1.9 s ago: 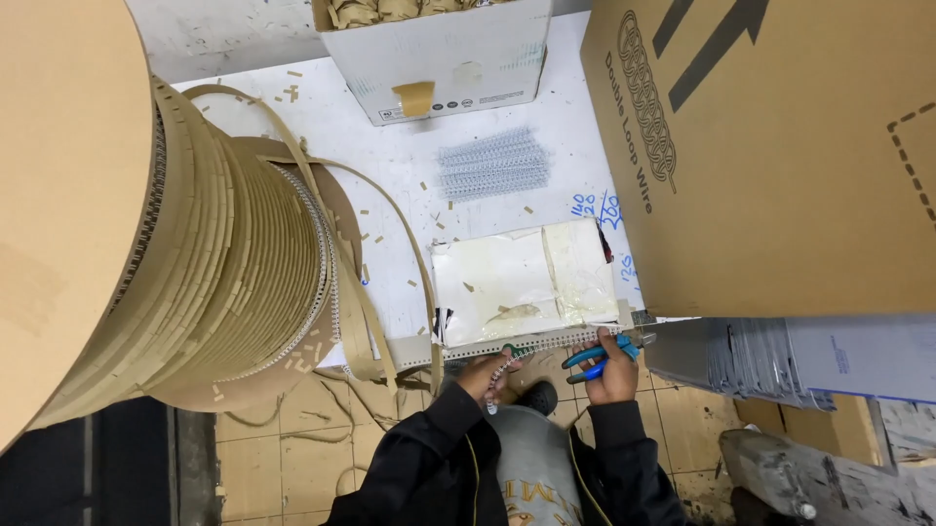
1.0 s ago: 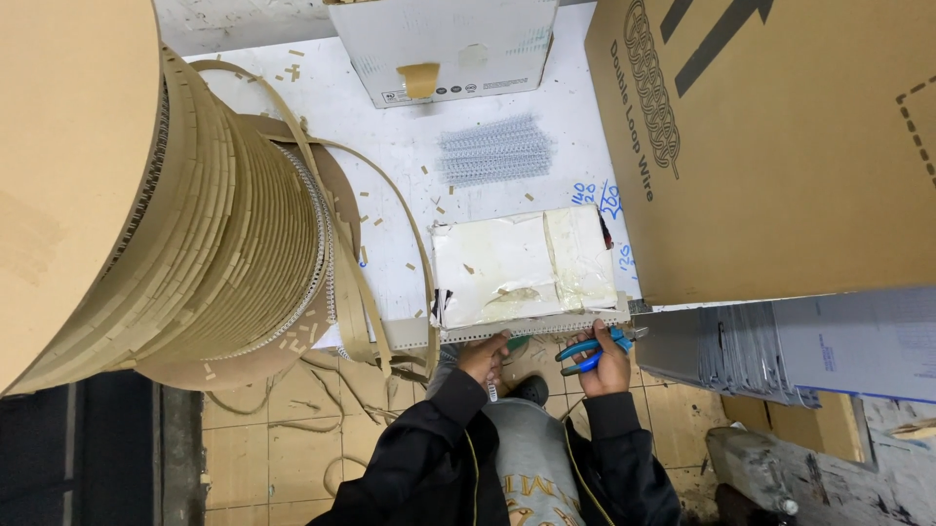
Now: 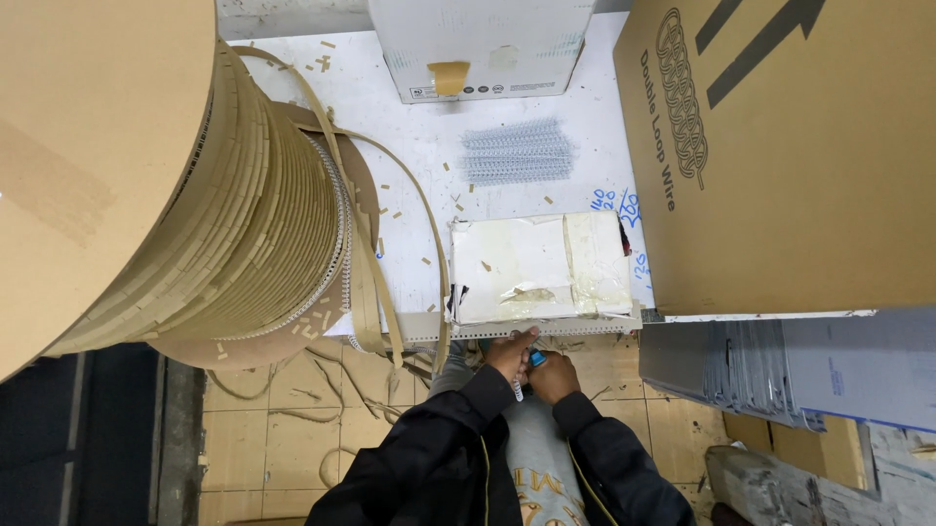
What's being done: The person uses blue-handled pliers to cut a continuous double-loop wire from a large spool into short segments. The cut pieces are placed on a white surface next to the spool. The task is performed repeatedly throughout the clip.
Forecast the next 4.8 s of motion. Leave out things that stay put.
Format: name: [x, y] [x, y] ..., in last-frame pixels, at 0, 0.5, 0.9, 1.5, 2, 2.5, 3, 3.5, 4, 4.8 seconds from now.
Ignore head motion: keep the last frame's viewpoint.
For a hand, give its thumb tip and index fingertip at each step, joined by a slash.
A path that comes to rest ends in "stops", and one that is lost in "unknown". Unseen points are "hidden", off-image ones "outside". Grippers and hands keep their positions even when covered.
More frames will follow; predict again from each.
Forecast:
blue-handled cutting pliers: [537, 358] [617, 348] [623, 354] [621, 342] [619, 360] [640, 356] [637, 353] [613, 363] [545, 359] [600, 366]
continuous double-loop wire strand: [518, 383] [526, 379] [526, 382] [492, 342] [549, 360] [523, 345] [518, 335] [518, 334] [513, 347] [527, 386]
short double-loop wire segment: hidden [578, 326] [586, 332] [525, 250] stops
left hand: [534, 333]/[530, 353] [536, 331]/[533, 338] [540, 340]/[543, 340] [519, 323]/[521, 312] [554, 376]/[543, 385] [518, 354]/[511, 373] [520, 334]/[514, 363] [520, 336]/[518, 354] [517, 341]/[519, 344] [541, 337]/[540, 345]
right hand: [527, 367]/[534, 371] [617, 320]/[610, 335] [613, 329]/[613, 339] [596, 332]/[591, 311] [596, 338]/[601, 344] [622, 331]/[633, 336] [622, 330]/[632, 336] [598, 342]/[596, 353] [535, 369]/[542, 354] [579, 353]/[577, 368]

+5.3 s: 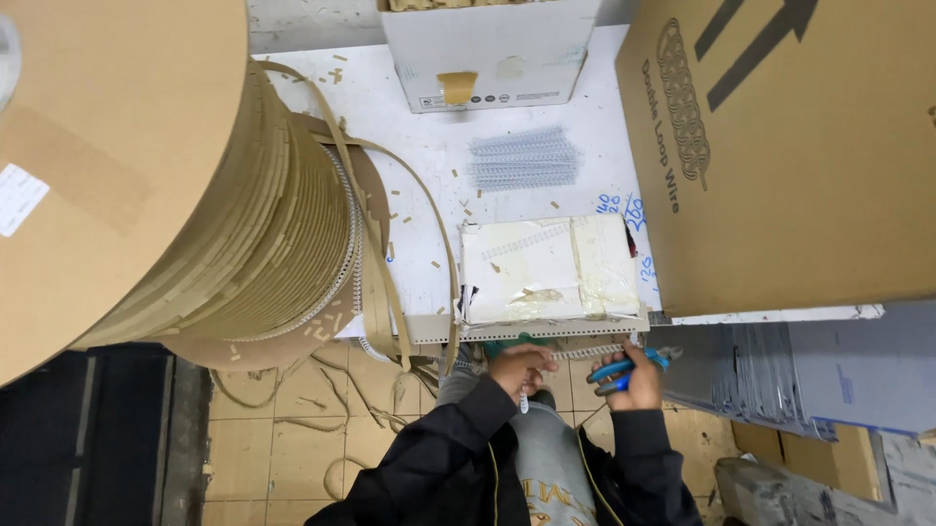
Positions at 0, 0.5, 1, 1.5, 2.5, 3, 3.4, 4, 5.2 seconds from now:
blue-handled cutting pliers: [638, 364] [608, 280] [591, 294] [617, 355] [564, 374] [542, 362] [602, 366] [642, 357] [562, 360]
continuous double-loop wire strand: [524, 397] [495, 345] [496, 357] [549, 356] [517, 384] [518, 388] [529, 392] [514, 394] [542, 366]
short double-loop wire segment: [588, 352] [543, 261] [524, 234] [524, 234] [524, 234] [524, 234] [524, 234] [524, 234] hidden
short double-loop wire segment: hidden hidden hidden hidden hidden [579, 337] [586, 337] [582, 351] [521, 240]
left hand: [546, 358]/[550, 352] [497, 286]/[503, 272] [511, 286]/[528, 282] [553, 371]/[550, 386] [527, 344]/[539, 362] [533, 339]/[534, 355] [544, 338]/[537, 349] [541, 357]/[546, 350] [556, 325]/[542, 374]
right hand: [625, 341]/[623, 351] [593, 267]/[582, 258] [570, 283]/[554, 276] [595, 339]/[601, 345] [547, 382]/[551, 379] [533, 366]/[538, 378] [581, 350]/[577, 367] [630, 335]/[626, 344] [534, 362]/[537, 383]

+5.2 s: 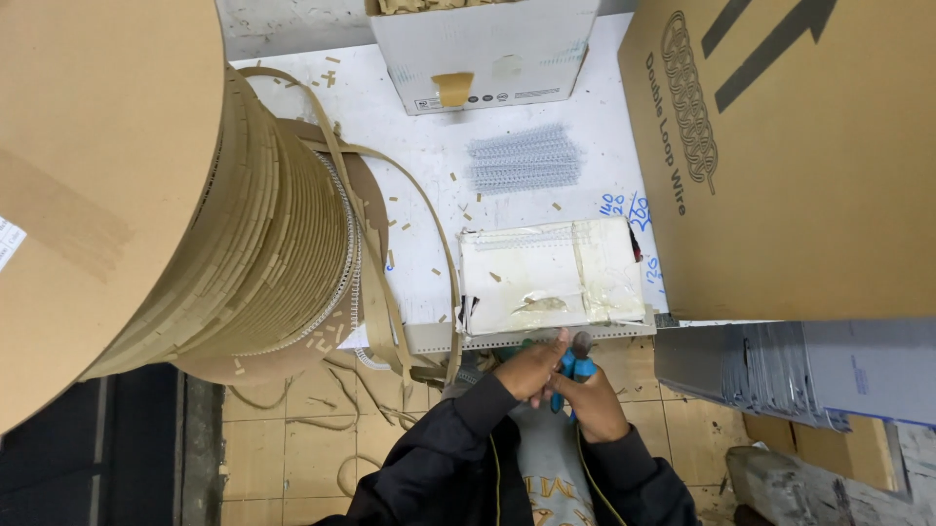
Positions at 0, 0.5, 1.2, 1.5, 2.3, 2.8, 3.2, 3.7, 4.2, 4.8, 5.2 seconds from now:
blue-handled cutting pliers: [573, 367] [645, 350] [659, 353] [655, 351] [543, 361] [568, 371] [640, 356] [623, 310] [592, 322] [640, 347] [649, 346]
continuous double-loop wire strand: [553, 374] [544, 353] [529, 342] [529, 342] [520, 380] [535, 395] [539, 397] [492, 356] [496, 369] [543, 355] [528, 345]
short double-loop wire segment: hidden hidden hidden hidden hidden [598, 339] [595, 341] [546, 279] [526, 244] stops
left hand: [566, 333]/[553, 381] [539, 366]/[535, 375] [529, 344]/[520, 377] [528, 342]/[518, 375] [522, 350]/[531, 357] [549, 342]/[548, 349] [550, 348]/[554, 347] [487, 285]/[494, 278] [507, 295]/[533, 299] [534, 366]/[529, 385] [527, 343]/[522, 373]
right hand: [545, 370]/[548, 392] [627, 329]/[633, 333] [640, 330]/[647, 336] [637, 328]/[642, 336] [538, 372]/[543, 364] [551, 382]/[560, 390] [631, 331]/[625, 343] [610, 293]/[595, 288] [560, 320]/[555, 311] [618, 331]/[626, 337] [628, 327]/[637, 337]

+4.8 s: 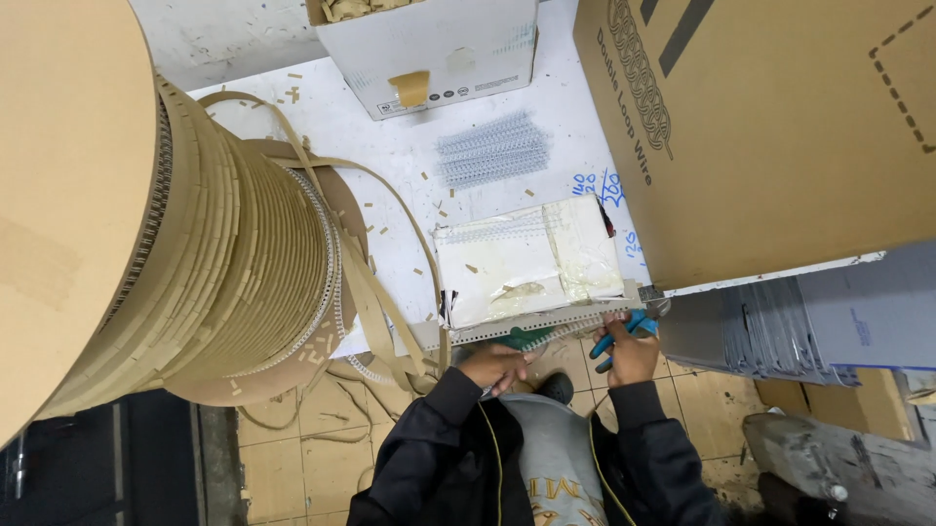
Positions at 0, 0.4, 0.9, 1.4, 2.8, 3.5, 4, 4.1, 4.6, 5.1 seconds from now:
blue-handled cutting pliers: [629, 327] [639, 326] [594, 355] [615, 349] [612, 335] [617, 335] [613, 338] [616, 337] [625, 333] [563, 361]
continuous double-loop wire strand: [534, 346] [519, 338] [538, 356] [541, 355] [510, 351] [520, 356] [524, 355] [522, 350] [518, 340] [516, 374]
left hand: [526, 359]/[524, 378] [517, 336]/[516, 367] [537, 361]/[540, 386] [528, 365]/[537, 373] [514, 338]/[523, 345] [518, 357]/[520, 360] [521, 353]/[524, 357] [518, 349]/[521, 355] [518, 337]/[522, 350] [522, 340]/[531, 351]
right hand: [606, 314]/[614, 319] [616, 309]/[627, 318] [578, 330]/[576, 341] [600, 328]/[604, 331] [601, 313]/[599, 320] [603, 315]/[606, 320] [595, 318]/[602, 322] [599, 319]/[605, 322] [610, 313]/[612, 321] [551, 368]/[554, 371]

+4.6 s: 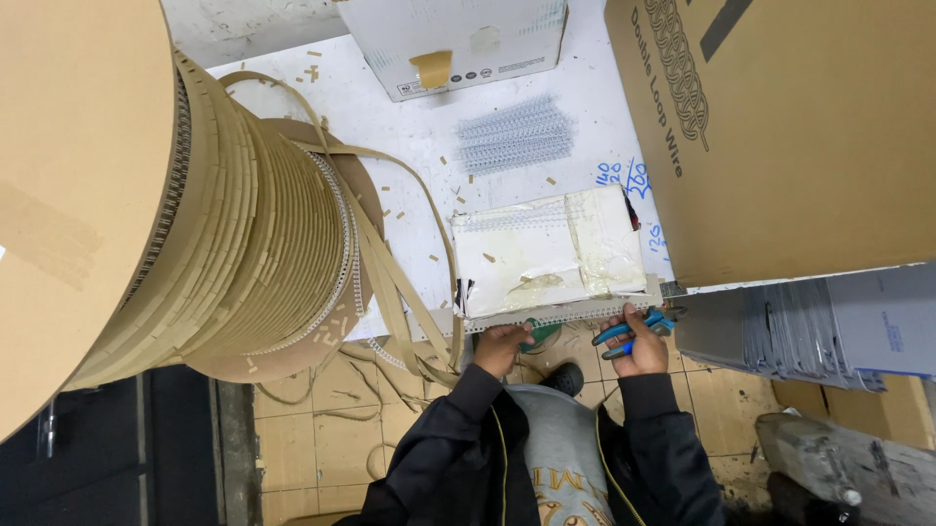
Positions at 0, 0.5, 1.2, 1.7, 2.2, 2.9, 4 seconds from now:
blue-handled cutting pliers: [641, 324] [575, 350] [576, 344] [651, 321] [617, 279] [568, 343] [653, 324]
continuous double-loop wire strand: [529, 327] [527, 361] [538, 362] [539, 367] [468, 333] [546, 351] [529, 325]
short double-loop wire segment: hidden hidden [602, 309] [594, 311] [529, 255] [520, 224] [520, 224]
left hand: [530, 324]/[533, 338] [534, 327]/[543, 338] [552, 319]/[551, 332] [549, 322]/[552, 320] [481, 261]/[486, 252] [550, 313]/[561, 345] [538, 323]/[540, 341]
right hand: [626, 304]/[627, 311] [562, 356]/[565, 360] [557, 346]/[571, 359] [637, 298]/[636, 308] [607, 257]/[590, 256] [530, 352]/[531, 351] [632, 304]/[638, 311]

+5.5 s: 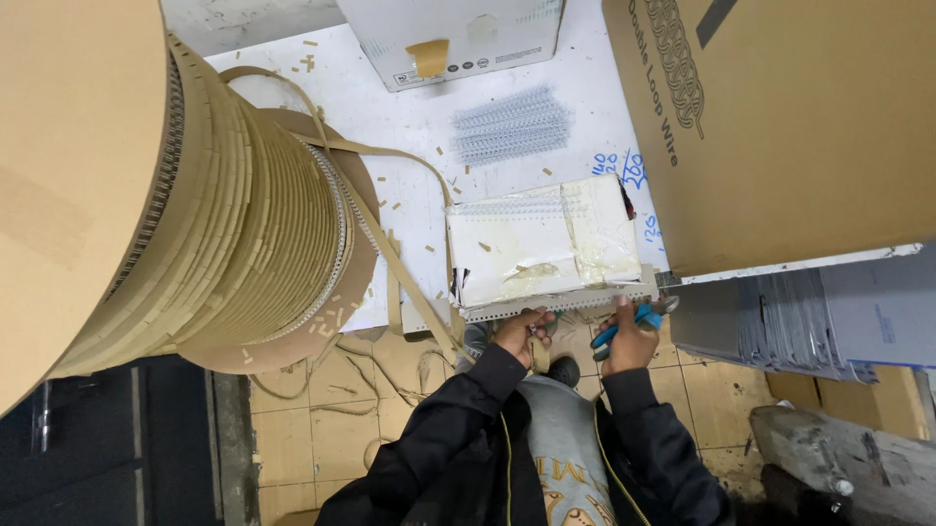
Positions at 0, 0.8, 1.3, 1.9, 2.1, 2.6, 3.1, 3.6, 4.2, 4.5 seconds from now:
blue-handled cutting pliers: [635, 320] [607, 262] [582, 250] [513, 309] [529, 328] [550, 333] stops
continuous double-loop wire strand: [529, 345] [451, 297] [447, 279] [486, 287] [507, 325] [530, 330] stops
short double-loop wire segment: [582, 304] [513, 255] [515, 181] [515, 181] [515, 181] [515, 181] [515, 181] [515, 181] hidden hidden
long brown paper strip: [417, 295] [450, 323] [449, 299] [384, 272] [438, 324] [473, 313] [474, 316] [470, 327] [464, 326] [462, 321]
left hand: [544, 309]/[539, 318] [466, 252]/[474, 242] [453, 237]/[467, 208] [488, 251]/[499, 238] [522, 161]/[535, 157] [562, 168]/[560, 174] [541, 181]/[541, 187] [539, 183]/[537, 190] [528, 163]/[536, 154] [508, 146]/[515, 146]
right hand: [623, 300]/[616, 317] [590, 247]/[578, 249] [565, 238]/[552, 228] [483, 325]/[485, 328] [499, 340]/[513, 348] [521, 341]/[524, 349] stops

